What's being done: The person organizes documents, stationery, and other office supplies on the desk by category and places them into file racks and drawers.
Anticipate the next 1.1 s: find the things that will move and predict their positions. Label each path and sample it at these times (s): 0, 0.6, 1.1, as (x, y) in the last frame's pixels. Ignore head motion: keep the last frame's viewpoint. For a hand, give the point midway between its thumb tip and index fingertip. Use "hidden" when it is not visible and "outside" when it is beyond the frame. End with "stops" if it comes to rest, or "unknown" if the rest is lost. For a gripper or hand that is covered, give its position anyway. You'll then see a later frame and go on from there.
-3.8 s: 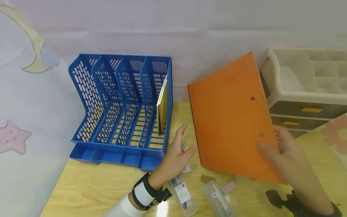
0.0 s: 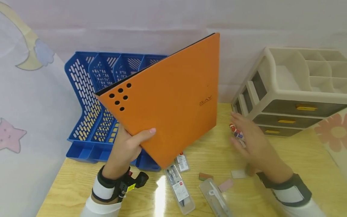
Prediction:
orange folder: (167, 99) (156, 108) (137, 107)
left hand: (155, 120) (136, 119) (118, 118)

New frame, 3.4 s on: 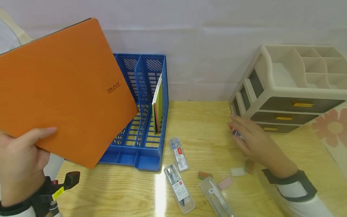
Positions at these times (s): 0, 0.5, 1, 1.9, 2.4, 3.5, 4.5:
orange folder: (60, 93) (75, 81) (84, 73) (107, 83) (115, 96) (119, 98) (123, 99)
left hand: (41, 114) (71, 97) (86, 88) (111, 103) (119, 111) (120, 113) (131, 136)
right hand: (236, 131) (235, 133) (232, 140) (229, 143) (230, 142) (237, 139) (279, 121)

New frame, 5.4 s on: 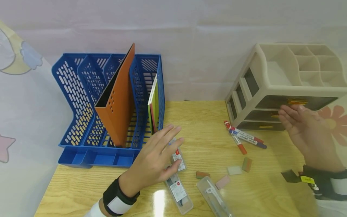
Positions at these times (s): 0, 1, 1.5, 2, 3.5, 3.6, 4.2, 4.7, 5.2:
translucent drawer with yellow handle: (296, 102) (297, 105) (300, 110) (304, 117) (309, 121) stops
left hand: (185, 150) (195, 157) (197, 160) (197, 160) (200, 157) (202, 156) (211, 148) (213, 144) (213, 146)
right hand: (302, 107) (310, 108) unknown

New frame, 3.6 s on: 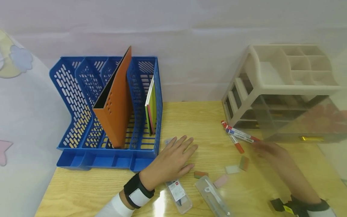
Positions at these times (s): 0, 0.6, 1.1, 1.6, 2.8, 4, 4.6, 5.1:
blue-capped whiteboard marker: (243, 137) (241, 136) (238, 135) (237, 135) (244, 143) (303, 122) (290, 114) (279, 115)
left hand: (199, 156) (208, 147) (210, 143) (210, 145) (230, 149) (256, 147) (258, 149) (251, 147)
right hand: (260, 145) (246, 138) (245, 138) (244, 138) (249, 144) (300, 112) (285, 108) (277, 108)

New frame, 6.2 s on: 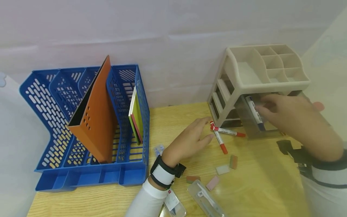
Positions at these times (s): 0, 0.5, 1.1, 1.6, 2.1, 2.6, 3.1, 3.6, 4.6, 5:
thick red-capped whiteboard marker: (229, 132) (229, 132) (229, 132) (229, 132) (227, 131) (225, 130) (224, 132) (221, 133) (217, 135) (217, 136)
left hand: (217, 126) (214, 124) (210, 120) (209, 122) (208, 124) (210, 125) (215, 129) (212, 124) (212, 122) (216, 123)
right hand: (262, 104) (254, 117) (224, 148) (221, 145) unknown

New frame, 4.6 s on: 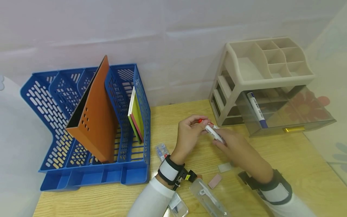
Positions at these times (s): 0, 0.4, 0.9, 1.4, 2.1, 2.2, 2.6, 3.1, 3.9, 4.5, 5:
thick red-capped whiteboard marker: (216, 134) (216, 136) (215, 137) (218, 138) (247, 133) (257, 128) (275, 121) (284, 104) (269, 101) (267, 109) (264, 109)
left hand: (213, 120) (216, 121) (217, 121) (207, 113) (206, 125) (205, 128) (202, 138) (199, 148) unknown
right hand: (217, 140) (217, 140) (218, 142) (219, 141) (251, 136) (260, 131) (280, 121) (293, 107) (277, 103) (265, 98) (268, 100)

